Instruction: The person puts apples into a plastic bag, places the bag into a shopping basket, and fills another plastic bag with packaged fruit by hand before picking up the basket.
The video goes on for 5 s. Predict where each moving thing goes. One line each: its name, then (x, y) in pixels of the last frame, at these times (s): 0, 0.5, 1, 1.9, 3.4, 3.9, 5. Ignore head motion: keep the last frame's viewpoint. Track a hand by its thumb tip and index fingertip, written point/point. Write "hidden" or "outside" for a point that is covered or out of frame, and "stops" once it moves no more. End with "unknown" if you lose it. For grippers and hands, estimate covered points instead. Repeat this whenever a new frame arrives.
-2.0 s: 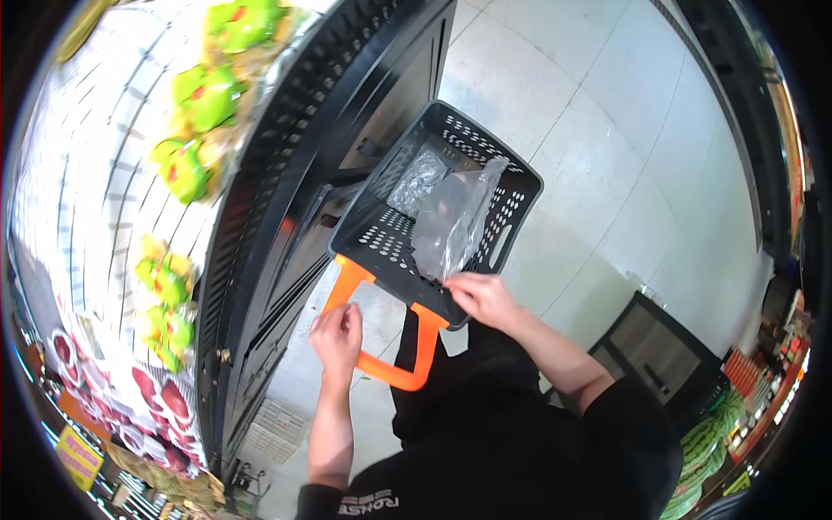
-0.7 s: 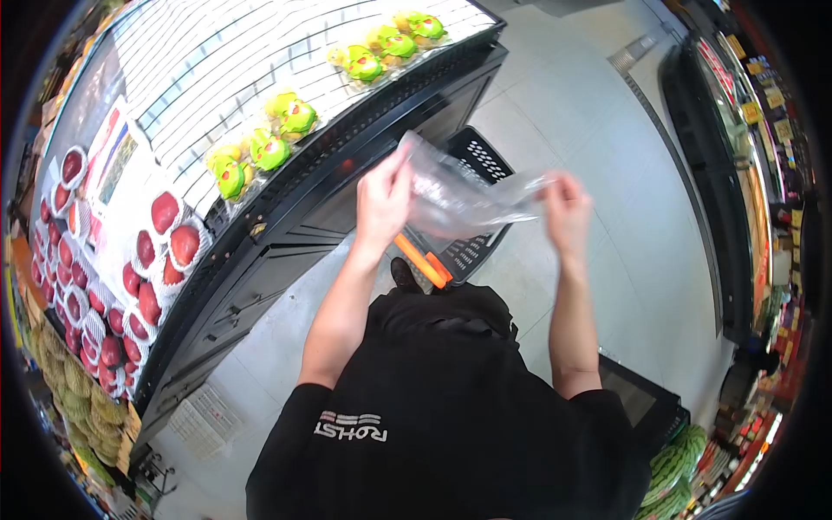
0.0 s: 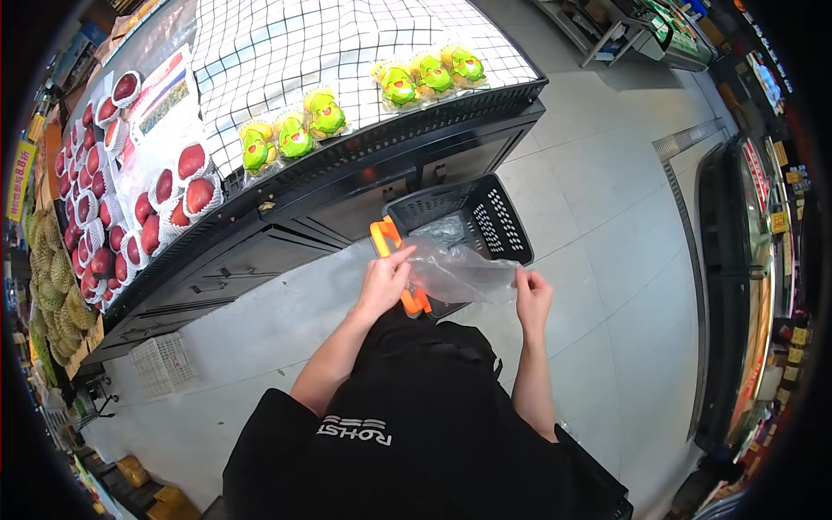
clear plastic bag: (458, 274) (420, 262) (388, 272) (239, 204) (228, 89) (224, 95) (216, 90)
yellow fruit pack with green cartoon: (256, 146) (256, 146) (256, 146) (256, 146) (256, 146) (256, 146) (238, 132)
left hand: (406, 264)/(413, 250) (363, 328)/(368, 321) (344, 332)/(344, 336) (240, 284)/(233, 253) (191, 132)/(200, 123) (189, 130)/(194, 120) (179, 122)/(182, 111)
right hand: (517, 270)/(514, 285) (473, 324)/(479, 328) (443, 313)/(452, 294) (221, 284)/(224, 281) (260, 134)/(279, 98) (238, 149)/(239, 127) (220, 140)/(232, 120)

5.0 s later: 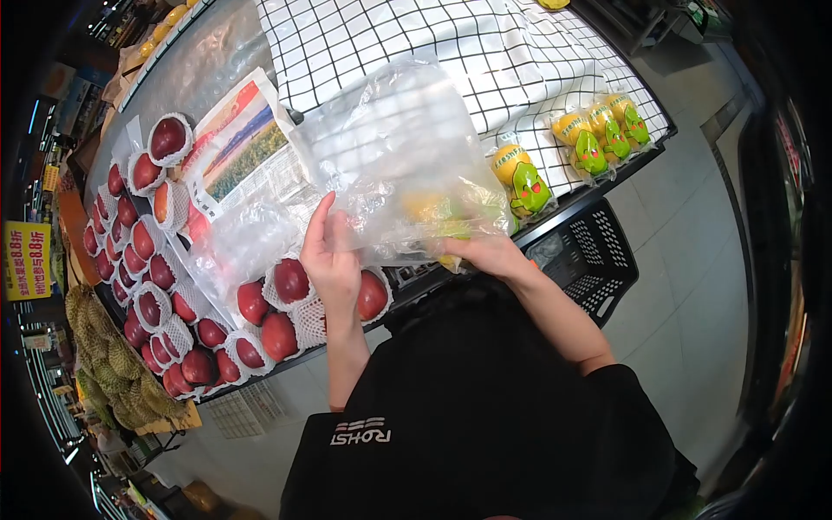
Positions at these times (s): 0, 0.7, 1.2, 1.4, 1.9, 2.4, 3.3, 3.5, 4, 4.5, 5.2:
clear plastic bag: (397, 162) (448, 162) (451, 160) (447, 134) (453, 160) (427, 165) (418, 177) (409, 182) (416, 185) (415, 185) (438, 173)
yellow fruit pack with green cartoon: (439, 224) (570, 269) (525, 264) (474, 241) (391, 139) (339, 146) (341, 156) stops
yellow fruit pack with green cartoon: (485, 208) (485, 208) (485, 208) (485, 208) (485, 208) (485, 208) (485, 208) (485, 208) (485, 208) (464, 203) (584, 160)
left hand: (340, 217)/(332, 194) (368, 208)/(362, 186) (428, 201)/(416, 171) (453, 213)/(441, 182) (451, 235)/(444, 196) (433, 240)/(440, 204) (356, 241)/(354, 215) (311, 232)/(319, 214) (360, 248)/(362, 229) (368, 254)/(365, 233) (401, 264)/(396, 237)
right hand: (434, 248)/(429, 208) (608, 263)/(562, 233) (542, 282)/(528, 234) (480, 259)/(478, 206) (386, 166)/(398, 113) (332, 174)/(339, 118) (419, 263)/(405, 222) (534, 293)/(512, 288) (491, 229)/(496, 196) (457, 233)/(475, 187) (614, 169)/(596, 140)

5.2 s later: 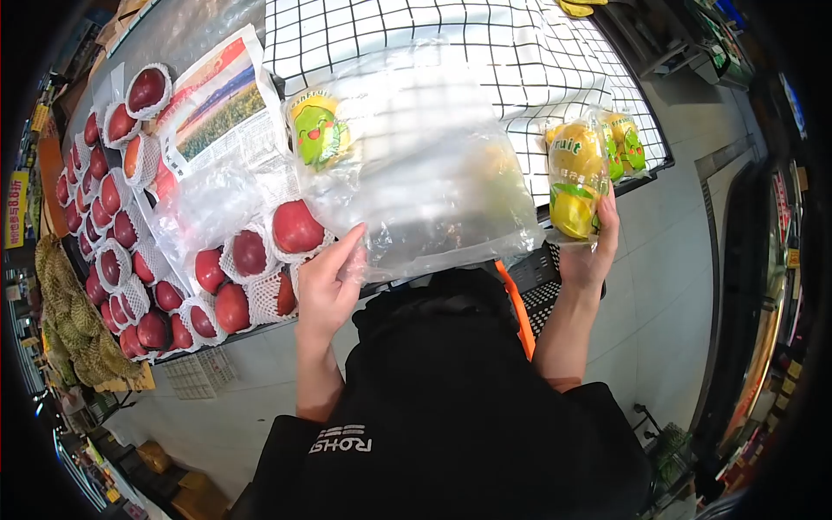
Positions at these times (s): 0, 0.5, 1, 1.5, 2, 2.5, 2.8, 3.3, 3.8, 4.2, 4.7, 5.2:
clear plastic bag: (416, 162) (393, 159) (393, 159) (393, 159) (393, 159) (393, 159) (393, 159) (393, 159) (393, 159) (393, 159) (393, 159) (386, 166)
yellow fruit pack with green cartoon: (576, 179) (356, 265) (344, 266) (345, 273) (345, 278) (353, 275) (352, 276) (355, 280) (341, 280) (347, 276) (427, 242) (446, 325)
left hand: (360, 257)/(359, 227) (343, 315)/(303, 208) (327, 245)/(321, 208) (331, 247)/(318, 215) (327, 256)/(314, 224) (361, 267)/(298, 217) (363, 271)/(289, 217) (363, 272)/(327, 224) (351, 271)/(315, 227) (358, 270)/(316, 223) (391, 307)/(377, 265) (382, 256)/(376, 242)
right hand: (606, 197)/(593, 161) (393, 298)/(402, 209) (394, 289)/(389, 223) (391, 314)/(389, 229) (389, 321)/(385, 241) (391, 319)/(391, 233) (387, 313)/(391, 234) (386, 313)/(380, 272) (378, 325)/(371, 266) (380, 310)/(375, 254) (461, 276)/(450, 243) (497, 333)/(466, 303)

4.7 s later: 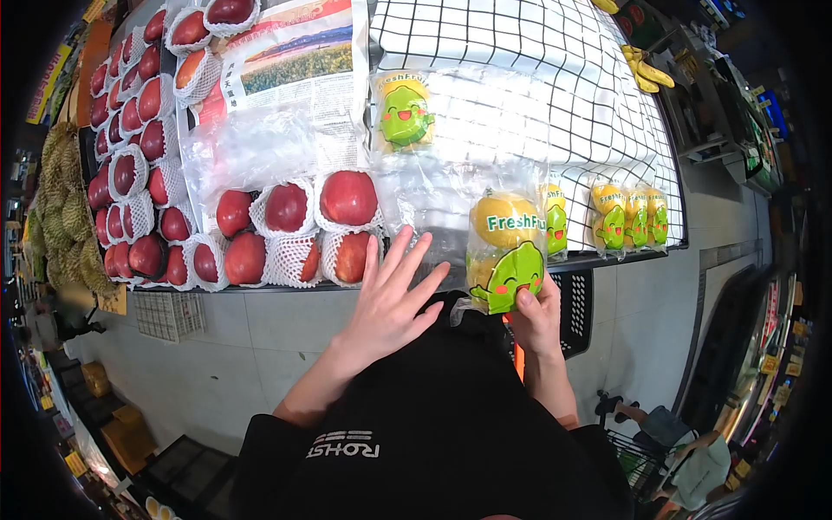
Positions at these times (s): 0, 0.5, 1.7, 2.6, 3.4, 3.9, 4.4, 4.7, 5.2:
clear plastic bag: (459, 169) (458, 170) (466, 173) (465, 166) (482, 177) (482, 167) (479, 168) (472, 165) (464, 164)
yellow fruit pack with green cartoon: (506, 252) (492, 333) (482, 142) (451, 108) (460, 115) stops
yellow fruit pack with green cartoon: (553, 218) (553, 218) (553, 218) (553, 218) (553, 218) (551, 216) (566, 217) (598, 225) (514, 248)
left hand: (435, 304)/(441, 260) (449, 253)/(447, 238) (447, 283)/(465, 247) (454, 272)/(475, 243) (468, 266)/(476, 243) (482, 262)/(507, 243) (491, 279)/(519, 258) (492, 273)/(512, 255) (506, 253)/(487, 194)
right hand: (519, 292)/(509, 259) (531, 350)/(502, 318) (479, 150)/(484, 146) (466, 122)/(476, 103) (539, 273)/(529, 279) (535, 228)/(563, 209) (553, 224)/(552, 213) (605, 227)/(588, 216) (496, 292)/(550, 217)

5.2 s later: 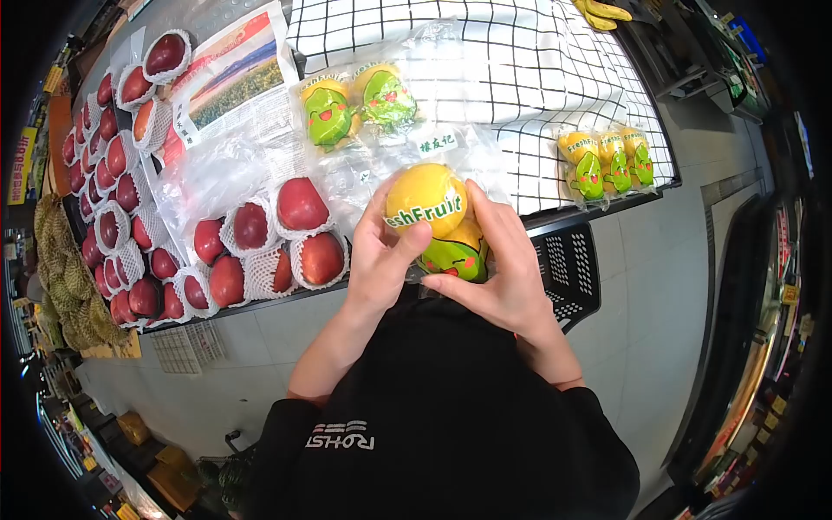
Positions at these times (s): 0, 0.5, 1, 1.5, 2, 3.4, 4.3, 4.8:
yellow fruit pack with green cartoon: (435, 221) (383, 233) (365, 233) (434, 248) (498, 315) (441, 91) (427, 66) (429, 63)
left hand: (429, 228)/(410, 170) (342, 208)/(371, 186) (322, 221)/(354, 185) (406, 272)/(382, 200) (428, 238)/(431, 222) (430, 259)/(449, 239) (432, 260)/(450, 243) (436, 270)/(444, 235)
right hand: (435, 271)/(474, 178) (410, 284)/(431, 209) (399, 290)/(417, 214) (462, 286)/(454, 215) (532, 356)/(503, 293) (436, 118)/(475, 83) (434, 90)/(457, 60) (446, 85)/(472, 68)

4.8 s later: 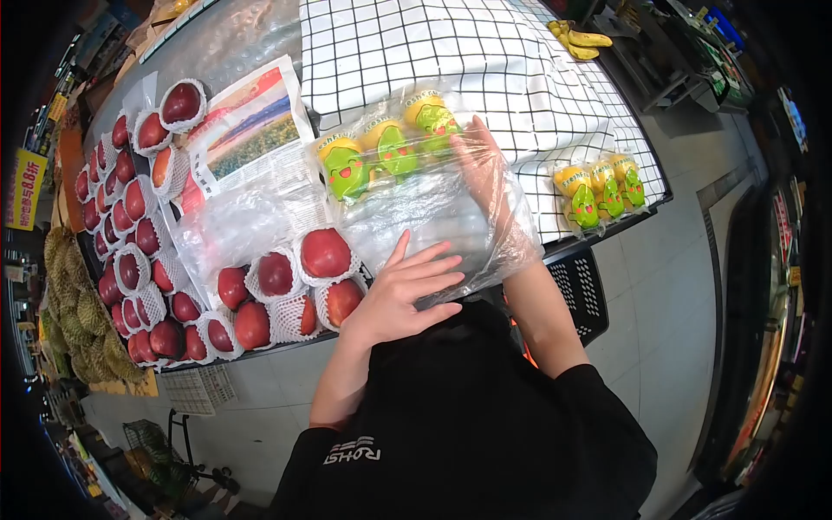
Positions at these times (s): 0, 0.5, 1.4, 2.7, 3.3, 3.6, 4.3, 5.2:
clear plastic bag: (426, 195) (433, 201) (441, 204) (435, 203) (435, 203) (435, 203) (435, 203) (432, 196)
yellow fruit pack with green cartoon: (343, 168) (359, 160) stops
yellow fruit pack with green cartoon: (433, 118) (451, 126) stops
yellow fruit pack with green cartoon: (577, 198) (577, 198) (577, 198) (577, 198) (569, 196) (562, 199) (542, 248) (499, 329)
left hand: (455, 307)/(460, 277) (384, 183)/(350, 154) (437, 300)/(428, 258) (466, 319)/(472, 308) (554, 235)/(538, 217) (561, 209)/(543, 201) (559, 271)/(522, 230) (451, 285)/(450, 272)
right hand: (450, 139)/(471, 120) (461, 154)/(502, 128) (449, 255)/(461, 230) (504, 296)/(498, 293) (569, 217)/(585, 200) (574, 207)/(586, 194) (558, 253)/(547, 224) (499, 332)/(481, 306)

